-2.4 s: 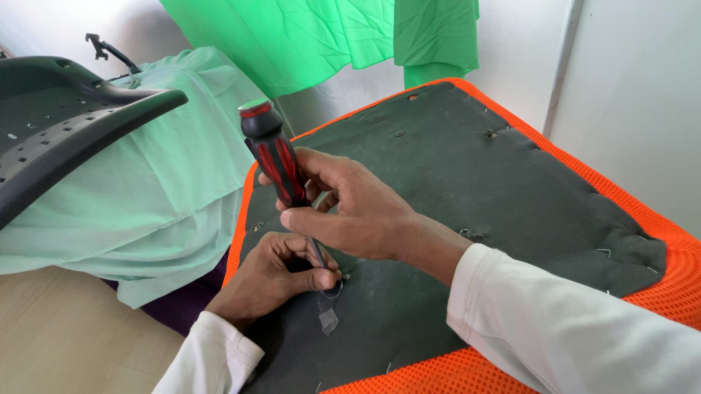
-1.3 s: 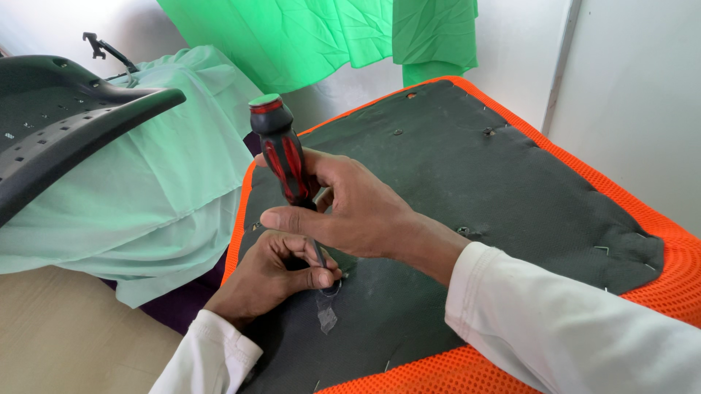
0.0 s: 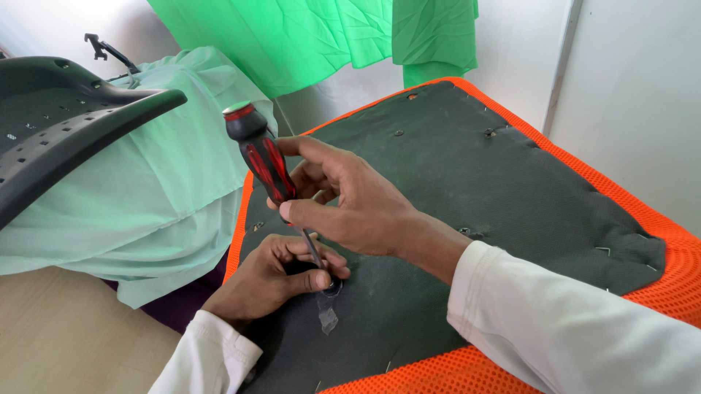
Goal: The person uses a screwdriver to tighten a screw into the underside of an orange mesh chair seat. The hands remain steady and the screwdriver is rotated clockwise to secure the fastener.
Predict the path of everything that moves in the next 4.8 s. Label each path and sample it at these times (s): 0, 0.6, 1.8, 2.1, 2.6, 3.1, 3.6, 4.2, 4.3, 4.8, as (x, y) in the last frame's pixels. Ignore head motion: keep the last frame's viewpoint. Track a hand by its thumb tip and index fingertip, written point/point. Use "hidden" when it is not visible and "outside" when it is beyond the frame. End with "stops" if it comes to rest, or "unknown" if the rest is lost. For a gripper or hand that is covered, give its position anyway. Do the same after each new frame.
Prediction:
left hand: (325, 282)/(335, 271) (329, 282)/(337, 275) (329, 286)/(331, 272) (331, 283)/(333, 272) (334, 287)/(317, 277) (332, 287)/(320, 277) (334, 285)/(320, 276) (329, 285)/(334, 272) stops
right hand: (284, 210)/(268, 153) (272, 217)/(266, 164) (289, 212)/(266, 154) (272, 218)/(266, 171) (279, 218)/(268, 181) (272, 224)/(265, 185) (271, 225)/(266, 178) (275, 218)/(271, 163) (275, 210)/(267, 169) (271, 211)/(269, 159)

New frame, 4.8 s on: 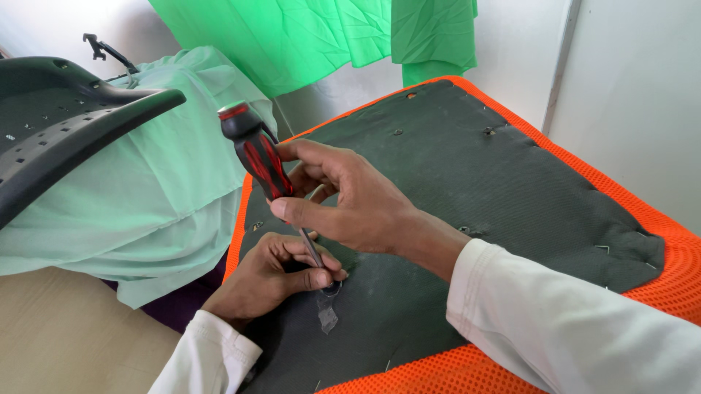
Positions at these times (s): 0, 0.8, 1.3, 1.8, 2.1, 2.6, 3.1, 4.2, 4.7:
red and black screwdriver: (275, 186) (272, 189) (276, 189) (294, 184) (286, 184) (275, 186) (274, 189) (281, 187) (271, 189)
right hand: (269, 210)/(267, 158) (273, 224)/(264, 169) (280, 220)/(266, 175) (272, 225)/(268, 189) (267, 220)/(259, 174) (267, 218)/(264, 179) (271, 220)/(261, 181) (269, 222)/(267, 182) (275, 206)/(262, 168)

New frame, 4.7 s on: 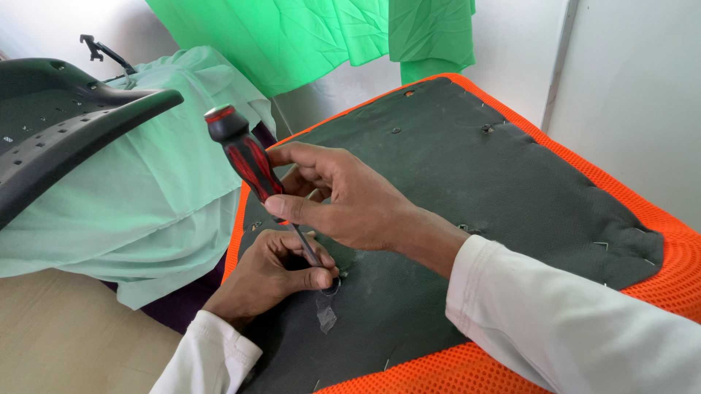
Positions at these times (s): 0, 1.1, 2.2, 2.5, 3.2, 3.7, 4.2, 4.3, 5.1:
red and black screwdriver: (267, 188) (270, 189) (285, 184) (276, 185) (279, 186) (273, 185) (271, 188) (271, 187) (283, 184)
right hand: (271, 205)/(258, 167) (265, 227)/(258, 170) (264, 219)/(259, 179) (270, 213)/(264, 171) (268, 217)/(273, 189) (267, 215)/(260, 171) (267, 221)/(263, 176) (270, 213)/(266, 169) (268, 224)/(264, 188)

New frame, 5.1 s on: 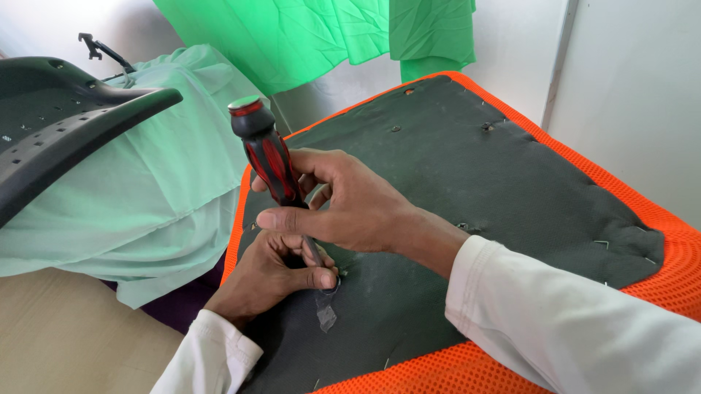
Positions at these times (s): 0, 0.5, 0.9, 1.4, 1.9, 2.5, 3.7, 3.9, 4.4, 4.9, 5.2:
red and black screwdriver: (282, 183) (284, 183) (280, 184) (275, 184) (272, 186) (279, 184) (271, 187) (273, 186) (270, 186) stops
left hand: (332, 279)/(315, 271) (329, 276)/(317, 269) (328, 275)/(330, 269) stops
right hand: (266, 223)/(263, 187) (266, 221)/(265, 186) (262, 218)/(263, 178) (266, 218)/(262, 173) (266, 216)/(262, 174) (262, 216)/(268, 184) (266, 214)/(260, 173) (267, 213)/(259, 170) (271, 215)/(265, 158) (269, 213)/(259, 173) (268, 220)/(261, 188)

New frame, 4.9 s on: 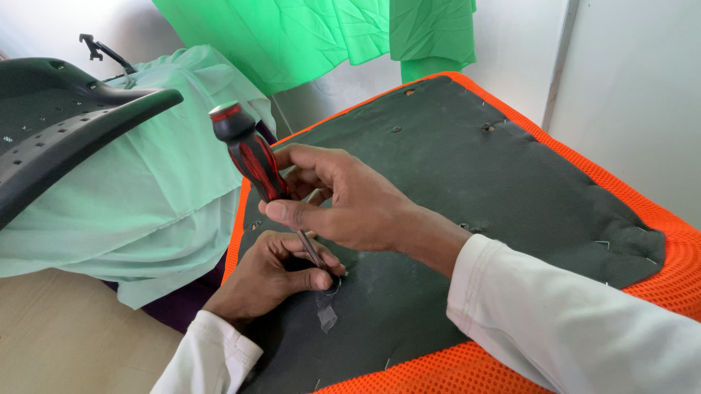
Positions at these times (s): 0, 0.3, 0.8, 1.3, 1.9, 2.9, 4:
right hand: (269, 213)/(258, 173) (267, 220)/(260, 188) (260, 227)/(267, 201) (267, 228)/(264, 198) (268, 226)/(265, 197) (268, 226)/(262, 187) (269, 226)/(266, 188)

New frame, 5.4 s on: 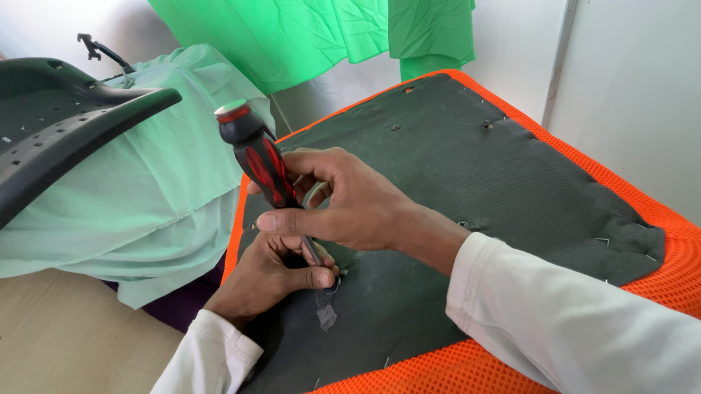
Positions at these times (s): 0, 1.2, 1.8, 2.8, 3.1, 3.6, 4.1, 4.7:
right hand: (266, 225)/(259, 192) (268, 226)/(270, 199) (265, 227)/(262, 193) (267, 220)/(267, 194) (272, 214)/(260, 175) (266, 214)/(265, 185) (265, 220)/(259, 175) (268, 218)/(265, 187)

